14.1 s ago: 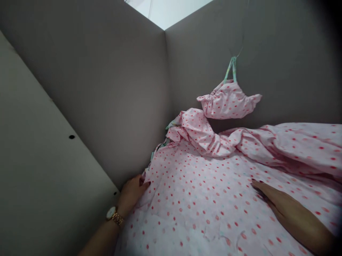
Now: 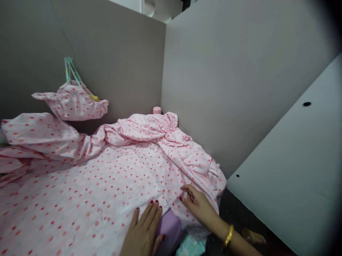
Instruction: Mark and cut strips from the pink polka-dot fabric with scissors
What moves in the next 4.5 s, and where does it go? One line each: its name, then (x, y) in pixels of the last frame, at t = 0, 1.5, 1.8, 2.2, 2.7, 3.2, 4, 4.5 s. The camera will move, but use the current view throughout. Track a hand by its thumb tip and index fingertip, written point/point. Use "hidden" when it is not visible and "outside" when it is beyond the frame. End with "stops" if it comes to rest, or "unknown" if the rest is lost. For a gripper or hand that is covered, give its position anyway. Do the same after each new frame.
pink polka-dot fabric: (112, 181) (111, 197) (109, 196) (111, 192) (118, 186) (121, 189) (121, 190) (125, 192)
small dark scissors: (190, 195) (175, 225) (177, 227) (177, 204) (193, 220) (196, 224) (189, 230) (192, 228)
right hand: (180, 201)/(179, 194) (175, 225)/(169, 233) (182, 232)/(169, 233) (171, 208)/(170, 208) (192, 224)/(184, 212) (193, 224)/(185, 229) (176, 230)/(180, 242) (176, 229)/(183, 238)

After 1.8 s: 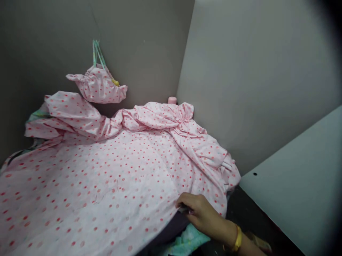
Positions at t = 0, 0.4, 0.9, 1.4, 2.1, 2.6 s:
pink polka-dot fabric: (126, 171) (127, 167) (133, 164) (136, 165) (136, 167) (139, 170)
small dark scissors: (184, 208) (186, 189) (200, 207) (204, 210) (196, 214) (199, 213)
right hand: (189, 213)/(176, 211) (180, 191)/(179, 191) (199, 210)/(192, 198) (201, 209)/(192, 212) (184, 211)/(185, 222) (184, 210)/(189, 219)

